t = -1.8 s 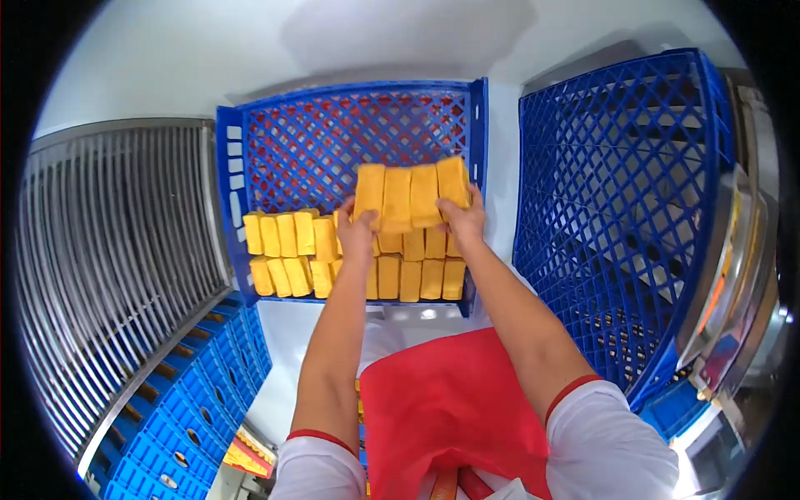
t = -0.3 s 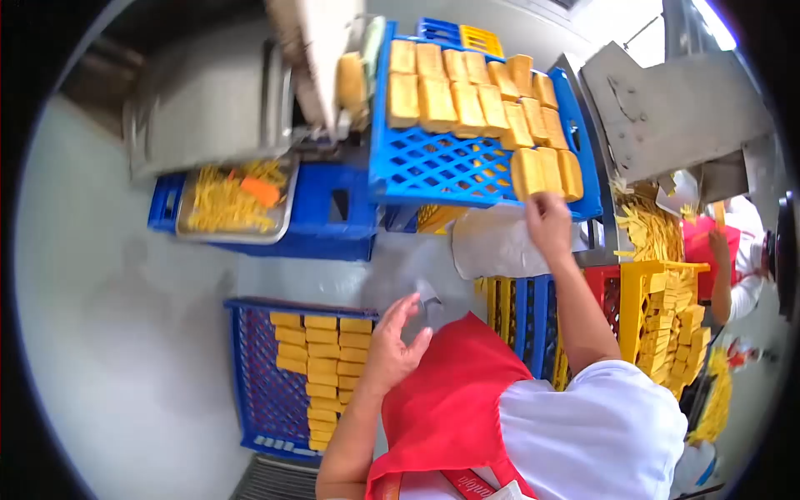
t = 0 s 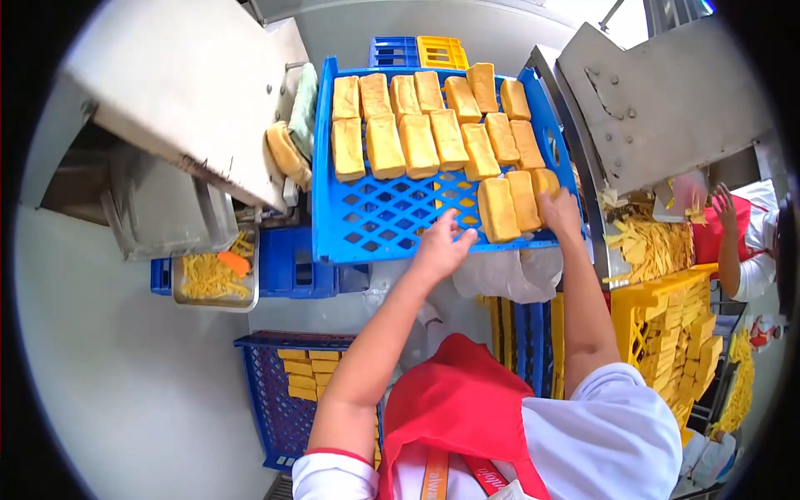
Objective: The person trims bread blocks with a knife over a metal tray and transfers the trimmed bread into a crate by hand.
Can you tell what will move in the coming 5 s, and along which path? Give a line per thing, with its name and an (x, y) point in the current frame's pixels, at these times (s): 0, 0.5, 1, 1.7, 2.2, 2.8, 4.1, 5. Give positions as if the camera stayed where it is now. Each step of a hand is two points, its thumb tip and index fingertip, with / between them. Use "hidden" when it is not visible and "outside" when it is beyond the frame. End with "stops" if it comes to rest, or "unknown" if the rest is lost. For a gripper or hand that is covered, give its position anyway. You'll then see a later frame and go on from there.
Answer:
stack of bread blocks: (519, 204) (509, 200) (387, 142) (397, 147) (262, 405) (292, 433) (307, 432) (307, 432)
left hand: (473, 232)/(451, 212) (478, 208)/(465, 198) (357, 143)/(347, 138) (384, 172)/(363, 139) (277, 459)/(243, 444) (296, 448)/(290, 449) (329, 448)/(322, 459) (407, 364)/(374, 319)
right hand: (542, 193)/(560, 196) (535, 199)/(555, 201) (415, 134)/(438, 128) (444, 153)/(435, 152) (281, 409)/(278, 380) (287, 428)/(288, 421) (324, 404)/(324, 400) (518, 165)/(533, 155)

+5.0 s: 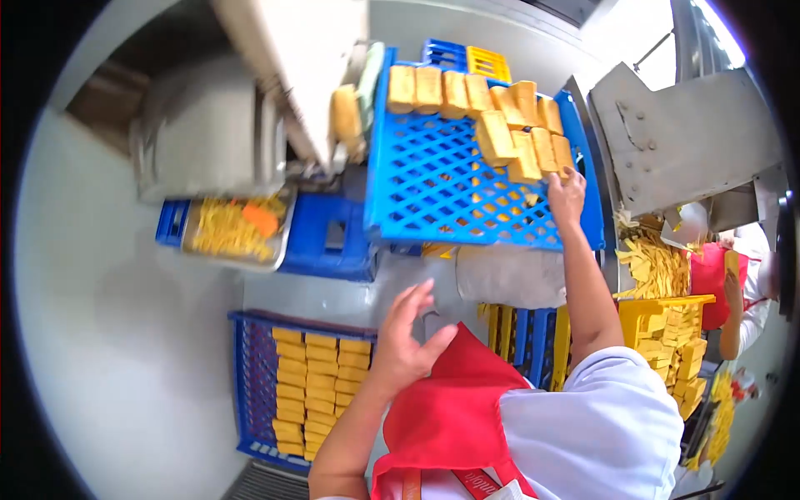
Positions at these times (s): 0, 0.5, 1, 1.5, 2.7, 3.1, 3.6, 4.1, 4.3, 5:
group of four bread blocks: (525, 149) (497, 149) (477, 145) (405, 195) (400, 217) (287, 415) (254, 369) (254, 354) stops
left hand: (453, 332)/(427, 281) (499, 154)/(463, 123) (463, 169)/(436, 136) (415, 246)/(367, 225) (387, 309)/(300, 255) (280, 444)/(277, 447) (253, 384)/(259, 392) (264, 369)/(256, 381) (280, 363)/(268, 370) (348, 396)/(328, 372)
right hand: (554, 173)/(567, 167) (534, 176)/(540, 166) (512, 169)/(522, 154) (521, 174)/(518, 168) (525, 172)/(473, 144) (300, 384)/(289, 367) (252, 353)/(253, 340) (253, 338)/(239, 334) (276, 344)/(264, 338) (425, 301)/(422, 294)

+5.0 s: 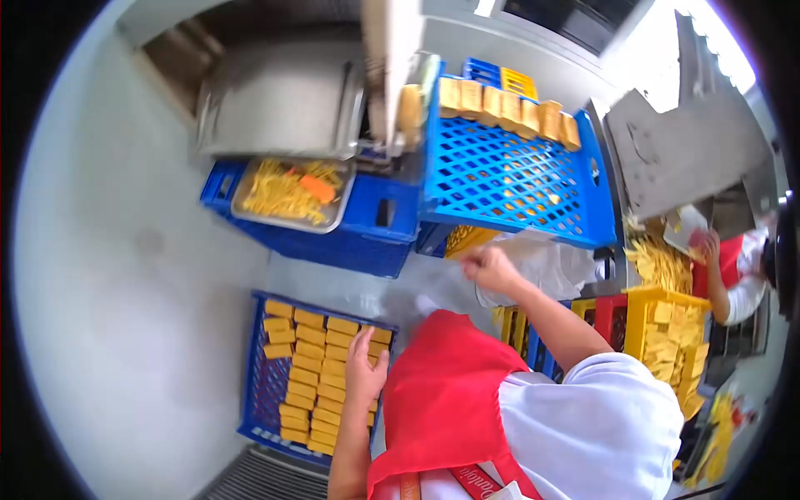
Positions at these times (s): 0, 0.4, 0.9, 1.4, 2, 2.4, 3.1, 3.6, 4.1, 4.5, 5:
row of five bread blocks: (490, 106) (490, 106) (494, 106) (490, 111) (506, 104) (337, 226) (271, 393) stops
left hand: (384, 355)/(368, 329) (488, 137)/(457, 134) (468, 101)/(438, 101) (462, 106)/(440, 102) (479, 107)/(451, 96) (313, 325)/(258, 328) (283, 421)/(278, 430) (282, 415)/(281, 421) (274, 402)/(273, 408) (350, 384)/(331, 377) (389, 457)/(375, 453)
right hand: (465, 267)/(461, 263) (569, 151)/(569, 151) (527, 115)/(539, 121) (524, 122)/(532, 123) (561, 123)/(554, 117) (471, 185)/(451, 157) (271, 363)/(267, 353) (277, 371)/(273, 359) (292, 355)/(288, 348) (344, 305)/(342, 300) (532, 192)/(534, 189)

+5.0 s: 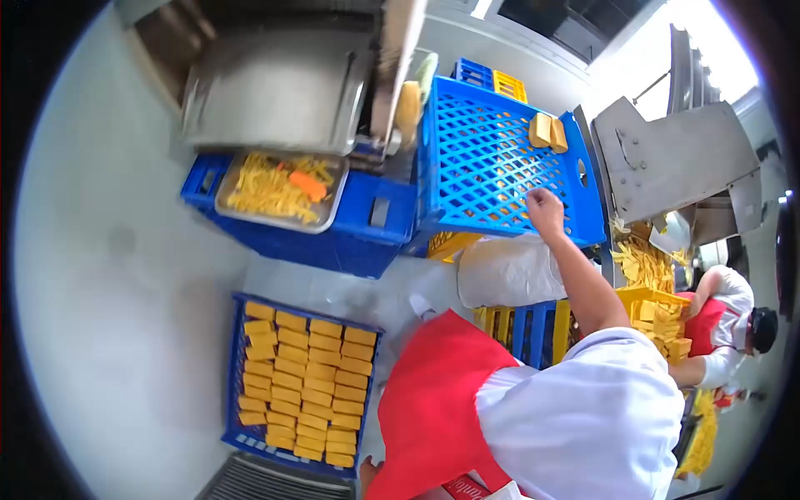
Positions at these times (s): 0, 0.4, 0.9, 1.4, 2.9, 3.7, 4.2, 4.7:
pair of bread blocks: (548, 132) (546, 131) (536, 127) (476, 88) (246, 439) (246, 421) stops
left hand: (382, 461)/(366, 457) (357, 349)/(339, 340) (392, 393)/(374, 390) (408, 456)/(399, 457) (333, 468)/(320, 470) (335, 466)/(319, 469) (346, 478)/(332, 483) outside/(358, 492)
right hand: (528, 195)/(529, 193) (543, 137)/(562, 139) (521, 123)/(538, 126) (532, 120)/(454, 103) (249, 453)/(250, 448) (264, 442)/(250, 434) (350, 456)/(344, 452) (457, 376)/(456, 364)

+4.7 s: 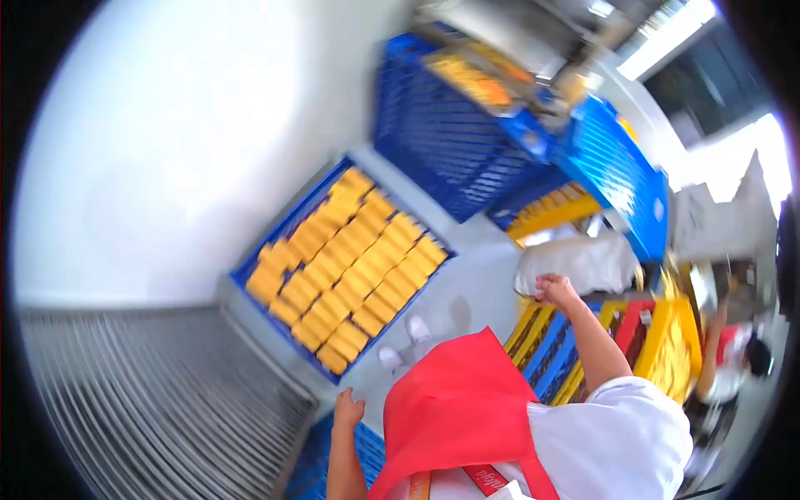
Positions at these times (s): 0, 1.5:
light blue plastic lattice crate: (615, 172) (702, 203)
left hand: (362, 402)/(349, 388) (600, 153)/(597, 146)
right hand: (537, 285)/(536, 279) (743, 252)/(744, 254)

